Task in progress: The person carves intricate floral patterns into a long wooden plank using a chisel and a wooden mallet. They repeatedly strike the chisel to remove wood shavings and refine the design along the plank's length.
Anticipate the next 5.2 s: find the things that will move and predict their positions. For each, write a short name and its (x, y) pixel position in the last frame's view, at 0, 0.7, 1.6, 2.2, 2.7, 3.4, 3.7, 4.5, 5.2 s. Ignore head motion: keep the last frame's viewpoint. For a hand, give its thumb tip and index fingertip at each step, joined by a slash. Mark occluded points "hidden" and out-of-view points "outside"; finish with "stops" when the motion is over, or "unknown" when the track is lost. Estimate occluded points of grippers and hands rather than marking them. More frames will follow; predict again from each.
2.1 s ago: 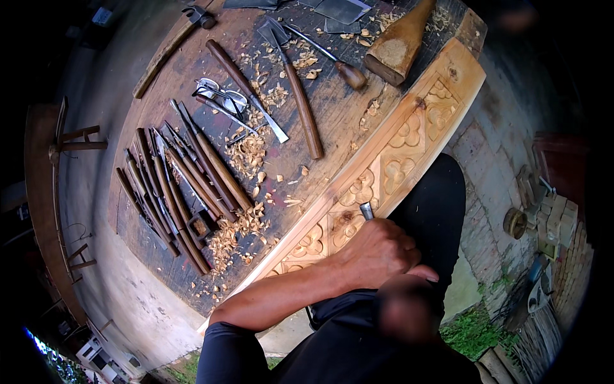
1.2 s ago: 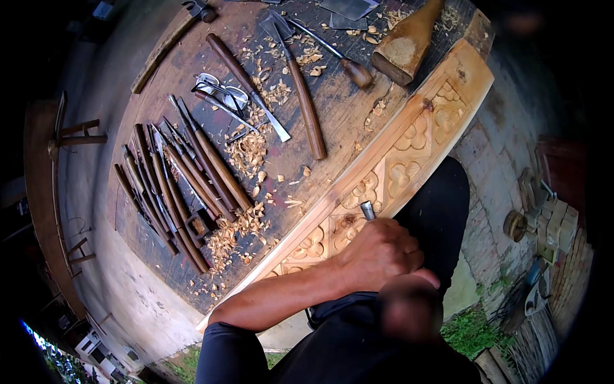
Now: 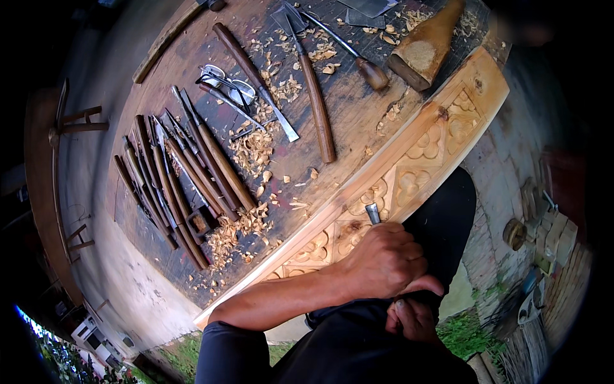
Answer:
long carving chisel with dark wooden handle: (389, 253) (394, 255) (387, 258) (384, 257) (386, 257) (386, 256) (386, 260) (364, 204) (171, 231)
left hand: (430, 290)/(401, 273) (425, 303)/(404, 279) (430, 296)/(398, 279) (431, 294)/(396, 278) (427, 304)/(399, 279) (433, 296)/(401, 277) (422, 310)/(397, 283) (398, 242)/(394, 207) (387, 228)/(366, 178)
right hand: (396, 301)/(389, 318) (398, 301)/(385, 309) (394, 305)/(386, 328) (388, 303)/(381, 327) (393, 304)/(385, 328) (388, 301)/(380, 322) (383, 308)/(380, 316) (433, 244)/(422, 218) (159, 215)/(164, 201)

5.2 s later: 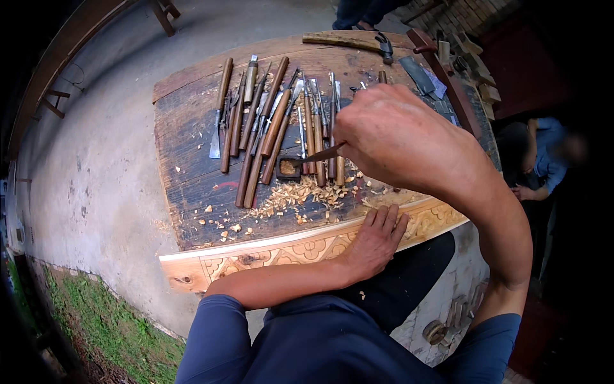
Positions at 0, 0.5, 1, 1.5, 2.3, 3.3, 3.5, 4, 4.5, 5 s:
long carving chisel with dark wooden handle: (331, 152) (422, 151) (399, 283) (392, 284) (389, 282) (391, 280) (390, 280) (392, 277) (395, 277) (391, 282)
left hand: (389, 255)/(402, 214) (399, 255)/(403, 221) (414, 307)/(413, 291) (424, 300)/(405, 289) (424, 294)/(404, 287) (428, 288)/(407, 284) (428, 288)/(408, 284) (429, 284)/(409, 282) (428, 292)/(411, 284) (425, 293)/(408, 288)
right hand: (352, 137)/(350, 133) (446, 184)/(446, 163) (390, 322)/(392, 312) (385, 325)/(384, 306) (381, 324)/(383, 306) (383, 324)/(384, 305) (382, 325)/(385, 304) (384, 321)/(385, 302) (387, 319)/(386, 302) (383, 326)/(386, 307)

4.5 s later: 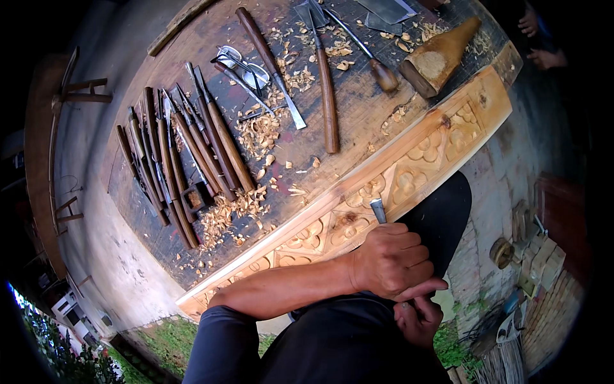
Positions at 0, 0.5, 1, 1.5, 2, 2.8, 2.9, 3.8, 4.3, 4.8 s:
left hand: (437, 277)/(407, 273) (437, 274)/(407, 275) (438, 269)/(405, 273) (437, 264)/(403, 271) (438, 262)/(403, 265) (439, 274)/(409, 272) (439, 272)/(409, 272) (441, 263)/(411, 265) (441, 274)/(413, 271) (443, 264)/(415, 266)
right hand: (401, 304)/(398, 281) (398, 312)/(398, 287) (398, 314)/(397, 288) (393, 314)/(395, 286) (395, 302)/(390, 281) (405, 313)/(407, 283) (404, 313)/(406, 284) (409, 303)/(407, 277) (411, 308)/(412, 282) (414, 306)/(414, 279)

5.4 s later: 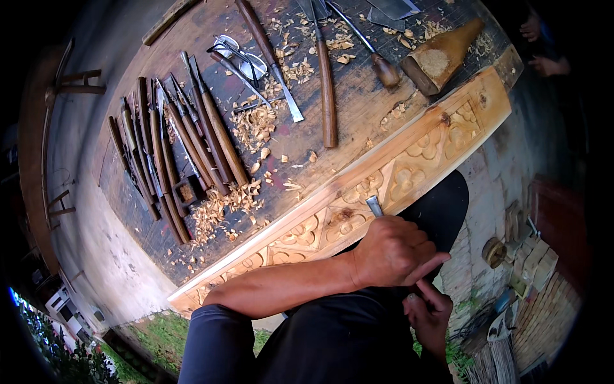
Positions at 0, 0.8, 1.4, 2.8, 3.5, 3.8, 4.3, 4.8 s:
long carving chisel with dark wooden handle: (398, 248) (401, 242) (414, 251) (427, 232) (432, 224) (428, 234) (409, 255) (406, 253)
left hand: (442, 258)/(414, 260) (446, 251)/(411, 254) (429, 280)/(422, 264) (442, 264)/(435, 240) (451, 256)/(435, 236) (445, 276)/(435, 247) (453, 281)/(421, 269) (455, 271)/(421, 266)
right hand: (409, 299)/(408, 274) (408, 289)/(409, 264) (435, 286)/(438, 267) (457, 262)/(456, 245) (467, 251)/(463, 237) (458, 269)/(456, 255) (428, 298)/(424, 283) (426, 298)/(423, 283)

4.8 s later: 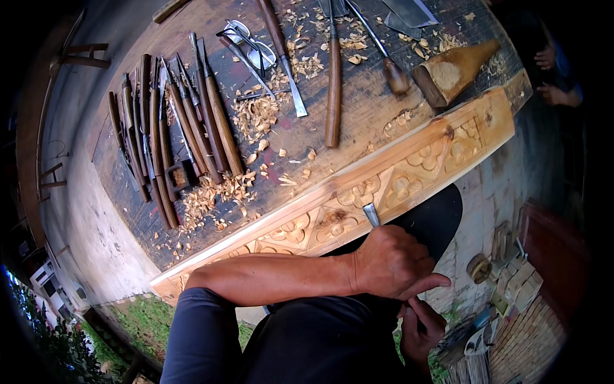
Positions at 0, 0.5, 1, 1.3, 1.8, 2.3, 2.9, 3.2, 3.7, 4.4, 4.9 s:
long carving chisel with dark wooden handle: (393, 260) (393, 257) (391, 253) (391, 251) (403, 254) (379, 263) (373, 262) (374, 260) (375, 262) (373, 259) (373, 257)
left hand: (441, 284)/(408, 275) (443, 277)/(408, 270) (444, 270)/(408, 265) (444, 267)/(407, 263) (440, 288)/(412, 274) (398, 301)/(390, 283) (417, 304)/(386, 281) (422, 296)/(386, 278) (423, 297)/(387, 280) (424, 286)/(387, 275) (426, 282)/(387, 274)
right hand: (409, 307)/(407, 292) (408, 302)/(407, 288) (408, 297)/(405, 285) (408, 294)/(406, 281) (419, 298)/(417, 288) (374, 314)/(367, 309) (371, 314)/(367, 302) (370, 311)/(369, 288) (376, 315)/(373, 289) (373, 312)/(372, 285) (373, 311)/(370, 283)

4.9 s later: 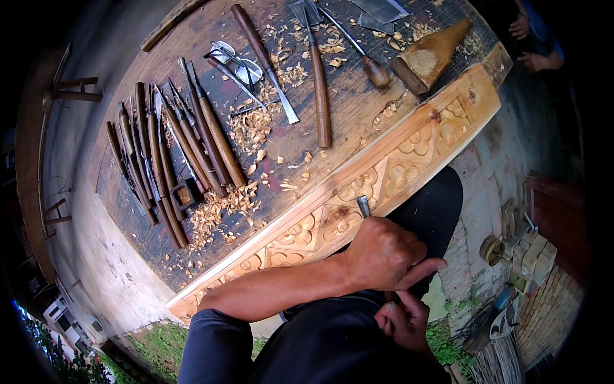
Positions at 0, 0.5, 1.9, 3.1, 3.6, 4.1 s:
long carving chisel with dark wooden handle: (382, 251) (381, 250) (395, 255) (407, 255) (423, 242) (443, 193)
left hand: (437, 266)/(397, 264) (436, 263)/(398, 263) (435, 282)/(404, 268) (423, 272)/(420, 257) (438, 254)/(442, 239) (452, 202)/(461, 178)
right hand: (390, 304)/(383, 278) (388, 302)/(382, 277) (404, 306)/(397, 284) (432, 280)/(438, 259) (453, 264)/(457, 242) (483, 203)/(473, 185)

